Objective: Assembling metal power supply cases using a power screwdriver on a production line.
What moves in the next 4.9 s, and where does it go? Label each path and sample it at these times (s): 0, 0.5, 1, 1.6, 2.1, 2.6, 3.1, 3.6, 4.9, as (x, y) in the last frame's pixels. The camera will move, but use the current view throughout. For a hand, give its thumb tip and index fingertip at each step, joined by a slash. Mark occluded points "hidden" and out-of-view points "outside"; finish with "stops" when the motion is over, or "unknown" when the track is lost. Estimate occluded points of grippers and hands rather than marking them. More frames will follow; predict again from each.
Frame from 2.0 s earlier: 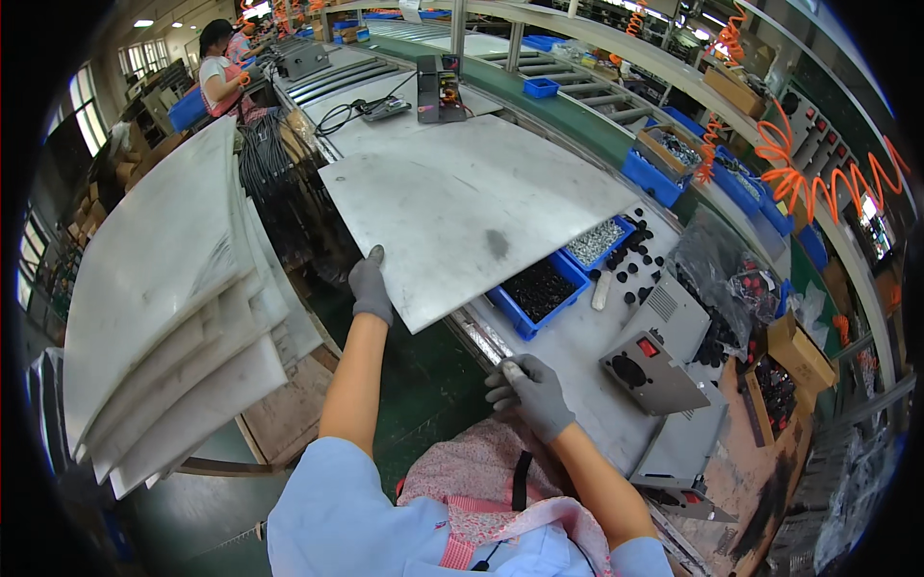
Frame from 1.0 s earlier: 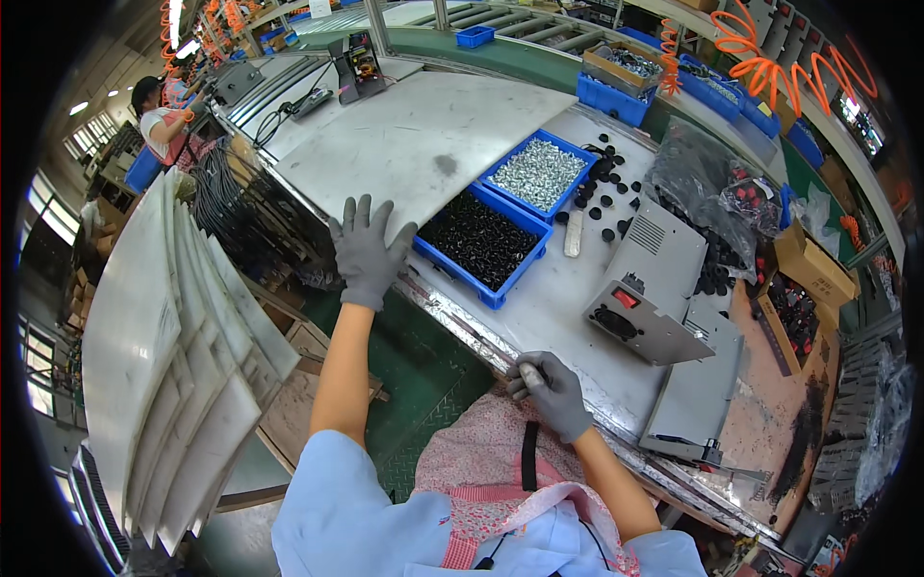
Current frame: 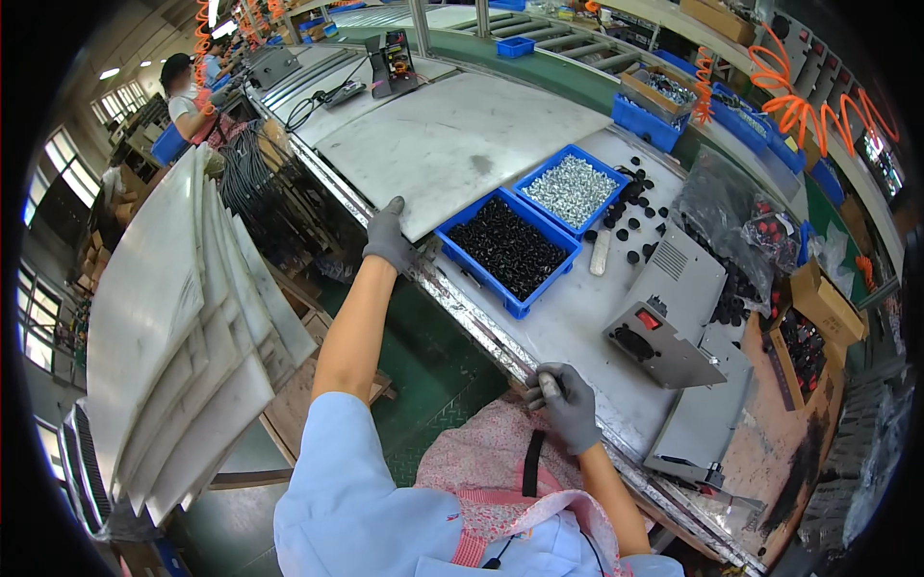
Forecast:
white plastic carrier board: (455, 144) (412, 167) (424, 163) (438, 133) (441, 132) (448, 140) (448, 140) (448, 140) (417, 140)
grey metal case with red switch: (667, 310) (667, 310) (667, 310) (667, 310) (667, 310) (667, 310) (676, 251) (416, 99) (397, 99)
grey metal case with red switch: (703, 418) (703, 418) (703, 418) (703, 418) (703, 418) (703, 418) (706, 419) (727, 401) (341, 123)
left hand: (399, 196)/(403, 198) (347, 269)/(351, 265) (352, 255)/(337, 246) (425, 229)/(391, 203) (422, 214)/(408, 204) (657, 356)/(695, 313) (663, 237)/(653, 192) (415, 116)/(416, 109) (408, 204)/(395, 184)
right hand: (545, 379)/(537, 372) (543, 385)/(536, 377) (542, 386)/(535, 378) (540, 383)/(534, 375) (531, 384)/(527, 374) (696, 507)/(715, 499) (729, 501)/(745, 499) (743, 494)/(765, 498) (698, 352)/(701, 339)

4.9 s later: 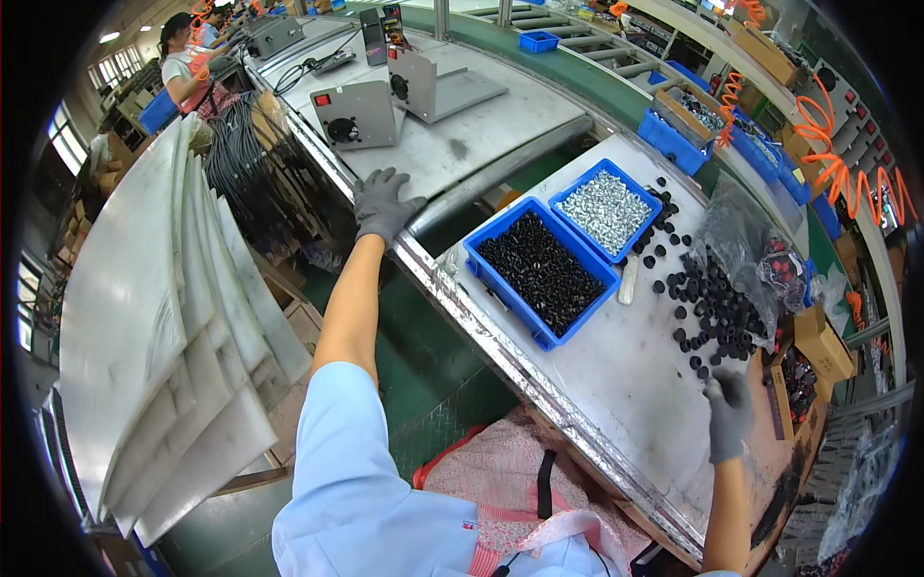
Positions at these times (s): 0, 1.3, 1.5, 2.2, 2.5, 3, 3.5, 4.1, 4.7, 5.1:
white plastic carrier board: (440, 133) (469, 103) stops
grey vented L-shaped panel: hidden hidden hidden hidden hidden hidden (705, 485) (722, 466) (680, 439) (663, 445)
grey vented L-shaped panel: hidden hidden hidden outside outside outside (721, 524) (668, 492) (685, 505) (689, 487)
left hand: (419, 201)/(405, 178) (409, 246)/(406, 230) (397, 234)/(393, 221) (664, 437)/(676, 433) (655, 417)/(664, 409) (651, 428)/(662, 426) (689, 485)/(705, 446) (676, 448)/(686, 415) (648, 541)/(668, 532) (628, 550)/(641, 539)
right hand: (710, 386)/(715, 373) outside (761, 554)/(784, 545) outside outside outside (713, 537)/(728, 524) (755, 512)/(742, 510) (658, 547)/(662, 533) (650, 540)/(643, 525)

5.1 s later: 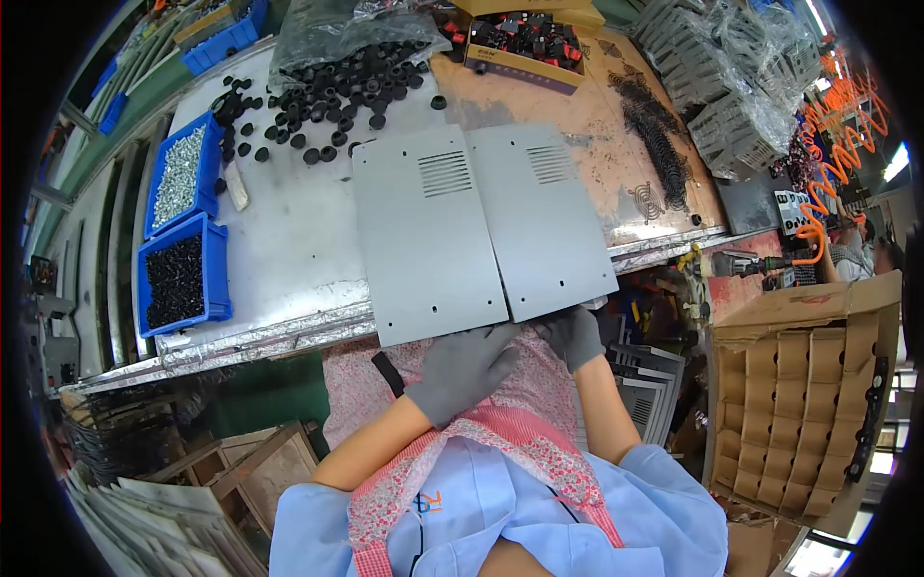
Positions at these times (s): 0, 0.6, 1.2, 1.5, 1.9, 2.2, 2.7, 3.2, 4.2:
black rubber foot: hidden hidden hidden hidden hidden hidden hidden (432, 105) (447, 154)
left hand: (514, 354)/(515, 333) (505, 357)/(511, 336) (327, 198)/(293, 163) (342, 149)/(312, 115) (350, 127)/(337, 105) (343, 127)/(327, 107) (330, 124)/(317, 114) (325, 125)/(312, 118) (398, 175)/(380, 158)
right hand: (570, 294)/(549, 289) (521, 282)/(522, 251) (432, 174)/(449, 130) (375, 138)/(403, 84) (360, 135)/(361, 99) (356, 138)/(350, 106) (364, 112)/(361, 96) (435, 120)/(438, 102) (476, 167)/(487, 137)

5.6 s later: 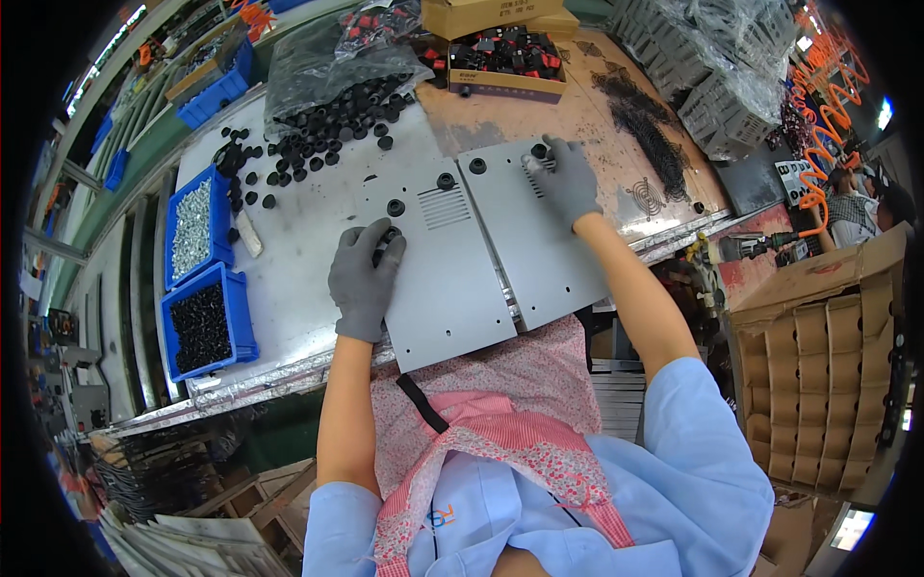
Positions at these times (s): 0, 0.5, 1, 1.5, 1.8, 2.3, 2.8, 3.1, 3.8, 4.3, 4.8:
black rubber foot: (391, 235) (444, 262) (470, 277) stops
black rubber foot: hidden hidden (442, 290) (423, 286) stops
left hand: (398, 244)/(386, 226) (451, 275)/(442, 251) (445, 306)/(436, 277) (426, 299)/(412, 271) (395, 292)/(387, 263) (296, 243)/(277, 210) (219, 199)/(212, 200) (213, 201)/(208, 210) (164, 217)/(182, 207) (181, 213)/(184, 203) (180, 215)/(175, 205)
right hand: (529, 161)/(543, 151) (529, 256)/(534, 230) (546, 277)/(559, 235) (560, 281)/(585, 250) (563, 282)/(571, 261) (491, 254)/(476, 204) (709, 264)/(708, 249) (697, 211)/(681, 202) (686, 192)/(682, 187) (679, 190)/(680, 180) (677, 190)/(684, 173)

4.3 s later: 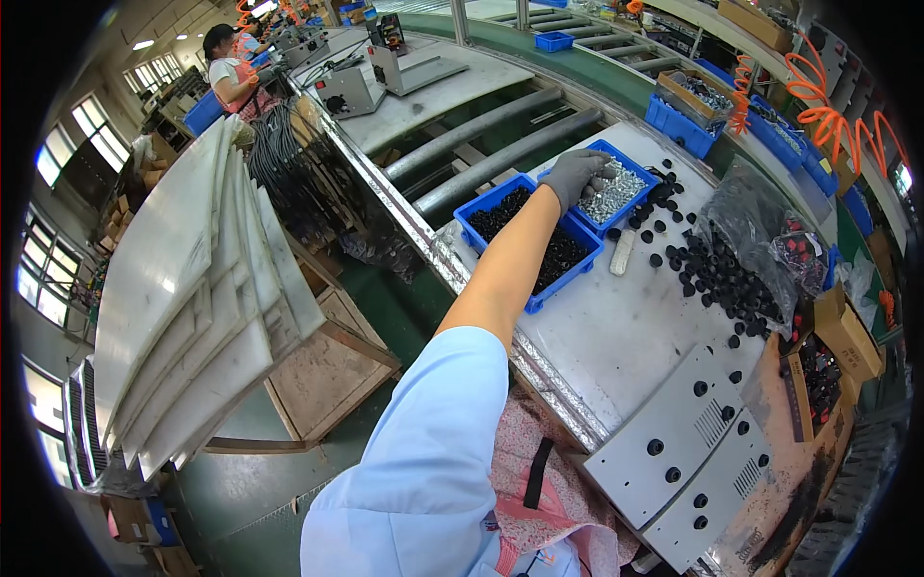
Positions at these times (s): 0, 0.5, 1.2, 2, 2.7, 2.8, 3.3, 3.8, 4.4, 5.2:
black rubber foot: (700, 388) (700, 388) (700, 388) (700, 388) (700, 388) (700, 388) (700, 388) (700, 388) (696, 357) (697, 361)
handful of silver screws: (595, 183) (599, 180) (581, 175) (633, 430) (633, 472) (631, 471) hidden hidden hidden hidden
pneumatic screwdriver: hidden hidden hidden outside outside outside outside outside (810, 441) (792, 335)
left hand: (604, 162)/(609, 159) (606, 164)/(605, 150) (579, 152)/(585, 148) (661, 406)/(670, 420) (675, 458)/(666, 471) (676, 455)/(661, 471) (693, 440)/(666, 466) (702, 433)/(689, 443) (695, 366)/(694, 347) (700, 368)/(698, 354)

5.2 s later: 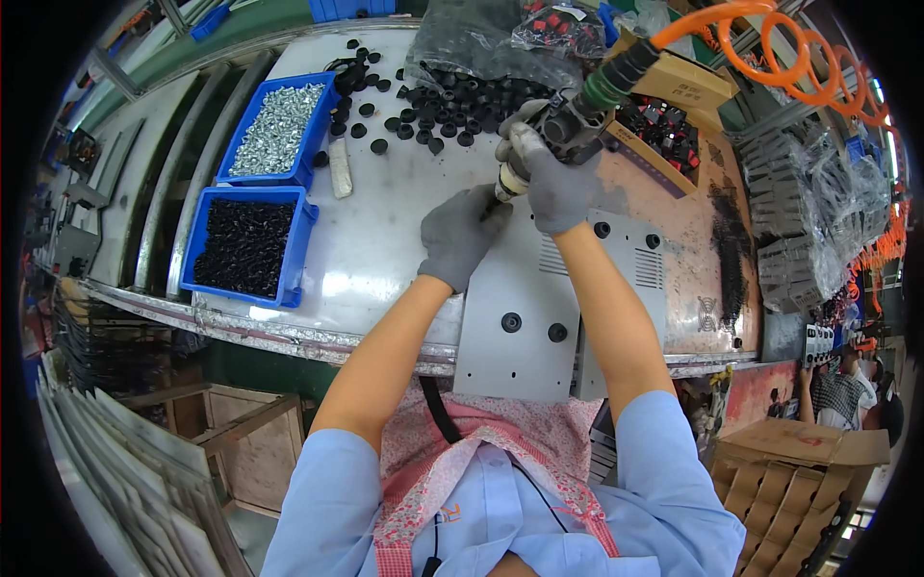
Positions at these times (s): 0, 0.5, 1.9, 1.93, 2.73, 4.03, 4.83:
black rubber foot: (572, 229) (572, 229) (572, 229) (572, 229) (572, 229) (578, 222) (601, 246)
handful of silver screws: hidden (464, 233) (552, 349) (553, 348) hidden hidden (566, 355)
pneumatic screwdriver: (570, 123) (738, 423) (729, 486) (728, 484) (759, 429) (743, 300) (757, 490)
left hand: (505, 209)/(496, 196) (440, 190)/(477, 198) (555, 297)/(582, 319) (554, 296)/(582, 318) (562, 240)/(549, 214) (576, 221)/(568, 203) (587, 324)/(595, 332)
right hand: (516, 129)/(523, 112) (682, 419)/(713, 346) (688, 498)/(743, 440) (688, 495)/(743, 439) (740, 424)/(776, 363) (679, 265)/(692, 240) (718, 488)/(767, 441)

